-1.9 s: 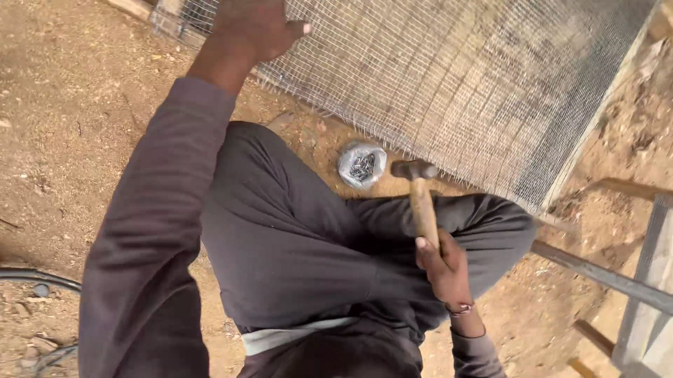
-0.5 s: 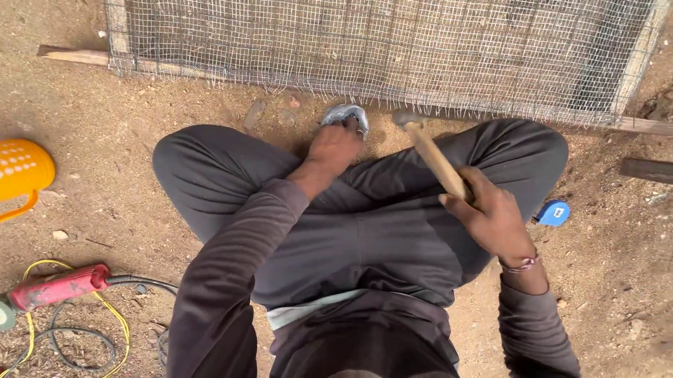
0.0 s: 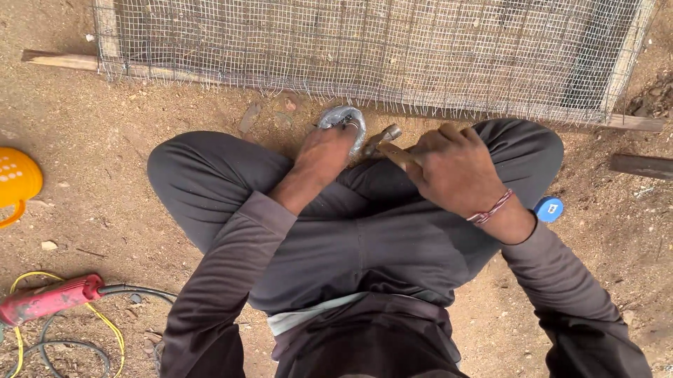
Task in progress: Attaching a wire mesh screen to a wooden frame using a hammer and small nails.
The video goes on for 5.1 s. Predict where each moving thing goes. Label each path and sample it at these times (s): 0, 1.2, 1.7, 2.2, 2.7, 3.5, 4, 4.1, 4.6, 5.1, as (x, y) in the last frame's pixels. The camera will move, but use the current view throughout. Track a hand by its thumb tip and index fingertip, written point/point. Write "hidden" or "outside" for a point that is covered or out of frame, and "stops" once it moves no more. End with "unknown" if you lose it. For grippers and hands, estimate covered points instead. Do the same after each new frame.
left hand: (343, 143)/(348, 129) (363, 145)/(369, 136) (304, 87)/(297, 72) (303, 87)/(306, 79) (302, 88)/(305, 79) (303, 88)/(307, 81) (304, 89)/(308, 85) stops
right hand: (408, 160)/(401, 146) (384, 102)/(398, 91) (386, 106)/(402, 95) (384, 106)/(400, 97) (385, 102)/(400, 95) (387, 99)/(401, 93) (388, 97)/(402, 91) (388, 98)/(403, 92) (387, 99)/(403, 92) (380, 128)/(390, 104)

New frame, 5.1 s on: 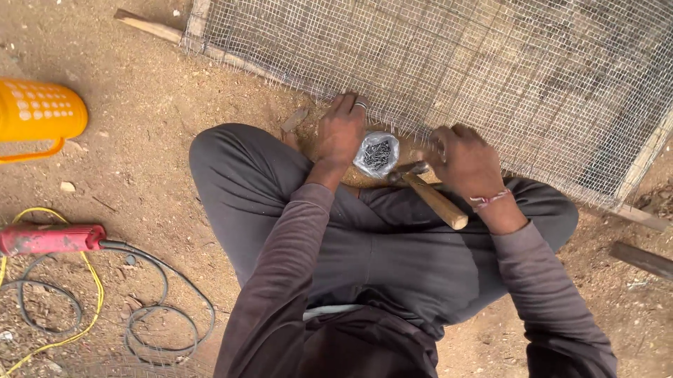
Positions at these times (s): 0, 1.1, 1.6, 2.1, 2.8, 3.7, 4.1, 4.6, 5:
wooden-handled ball-peen hammer: (429, 195) (405, 123) (422, 117) (420, 111) (400, 112) (411, 105) (415, 118) (421, 121) (422, 125)
left hand: (357, 112)/(361, 105) (370, 106)/(367, 84) (371, 102)/(372, 93) (376, 97)/(374, 82) (374, 94)/(367, 78) (375, 94)/(367, 75) (380, 98)/(371, 70) (374, 90)/(377, 59) (366, 98)/(373, 51)
right hand: (419, 160)/(434, 141) (406, 170)/(414, 135) (412, 165)/(427, 126) (405, 155)/(423, 119) (395, 155)/(415, 118) (406, 151)/(426, 113) (412, 159)/(433, 123) (415, 164)/(438, 127) (416, 167)/(441, 131)

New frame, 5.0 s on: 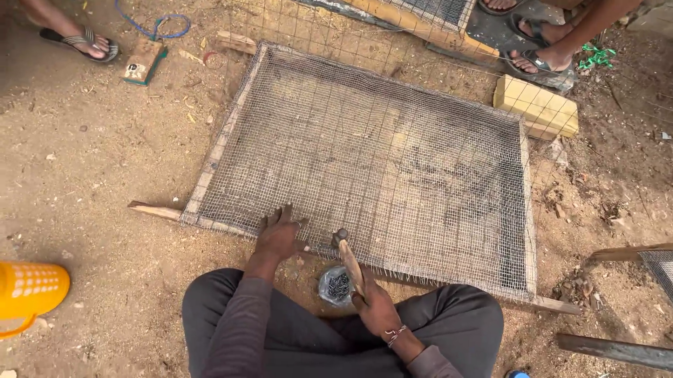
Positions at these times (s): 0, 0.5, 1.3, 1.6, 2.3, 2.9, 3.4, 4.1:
right hand: (354, 296)/(365, 265) (357, 294)/(368, 261) (361, 298)/(367, 267) (363, 301)/(367, 272) (351, 295)/(355, 278) (360, 292)/(363, 279) (356, 291)/(363, 277) (357, 300)/(360, 286)

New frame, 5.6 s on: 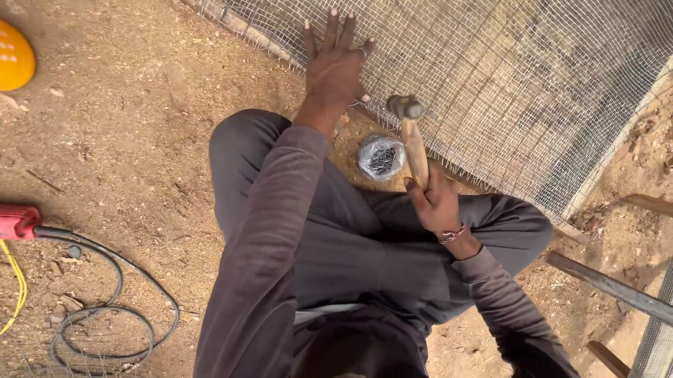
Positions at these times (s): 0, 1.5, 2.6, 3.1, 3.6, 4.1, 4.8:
wooden-handled ball-peen hammer: (413, 145) (460, 169) (411, 139) (511, 212) (542, 252) (467, 230) (447, 229)
left hand: (365, 103)/(373, 42) (360, 101)/(369, 42) (357, 99)/(365, 41) (398, 181)/(396, 176) (390, 176)/(389, 169) (383, 173)/(386, 167) (371, 170)/(375, 166)
right hand: (408, 181)/(418, 168) (427, 186)/(442, 173) (400, 175)/(407, 163) (478, 230)/(478, 223) (507, 263)/(512, 262) (466, 260)/(477, 238) (451, 215)/(466, 206)

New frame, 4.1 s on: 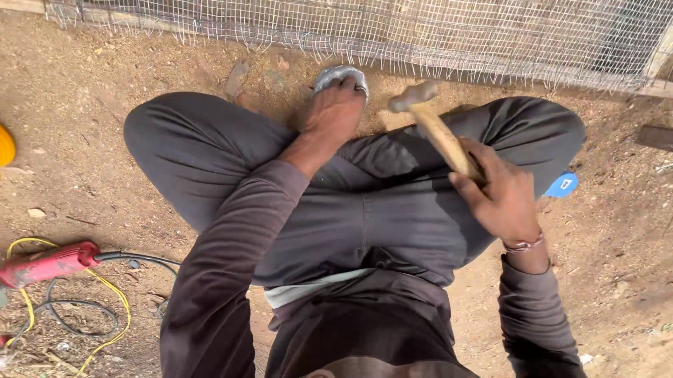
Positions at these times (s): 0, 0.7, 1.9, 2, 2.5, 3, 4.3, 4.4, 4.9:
wooden-handled ball-peen hammer: (442, 139) (414, 146) stops
left hand: (351, 102)/(353, 93) (338, 104)/(341, 97) (376, 107)/(372, 96) (388, 102)/(386, 92) (408, 66)/(409, 54) (407, 58)/(411, 56) (412, 62)/(415, 59) (412, 62)/(416, 60) (415, 62)/(418, 55)
right hand: (454, 174)/(462, 142) (414, 126)/(439, 105) (424, 44)/(438, 38) (425, 44)/(438, 40) (423, 49)/(442, 48) (415, 57)/(439, 55) (426, 61)/(439, 51) stops

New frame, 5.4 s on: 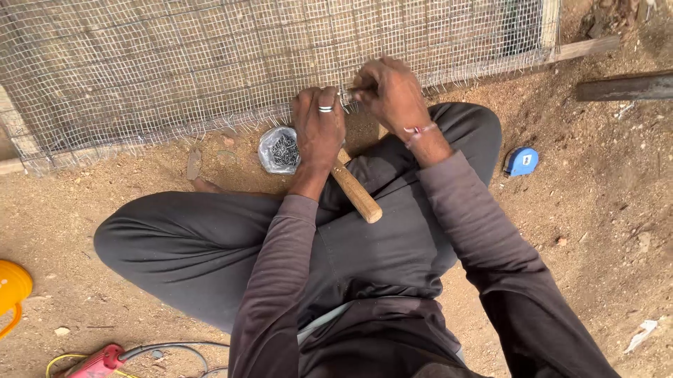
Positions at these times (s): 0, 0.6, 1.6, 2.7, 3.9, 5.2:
wooden-handled ball-peen hammer: (350, 184) hidden (428, 167) (373, 130) (405, 126) (402, 125)
left hand: (339, 98)/(334, 88) (345, 99)/(344, 87) (346, 96)/(348, 82) (344, 91)/(338, 82) (330, 116)/(326, 76) (330, 114)/(332, 77)
right hand: (355, 97)/(361, 92) (363, 185)/(339, 161) (434, 214)/(425, 186) (362, 162)/(363, 153) (363, 171)/(377, 145) (371, 165)/(374, 155)

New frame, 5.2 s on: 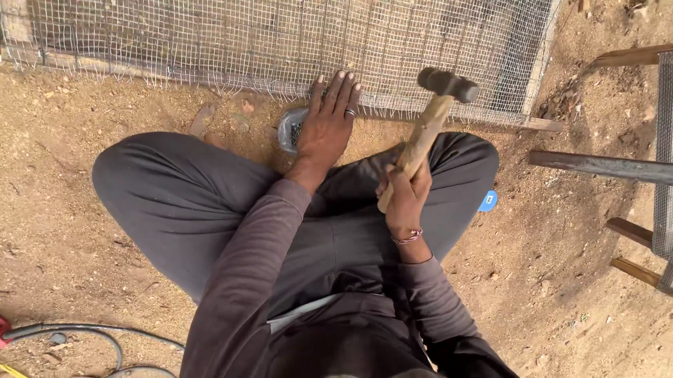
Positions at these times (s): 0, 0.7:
wooden-handled ball-peen hammer: (424, 134) (406, 127)
right hand: (388, 165)/(392, 157) (415, 155)/(431, 136)

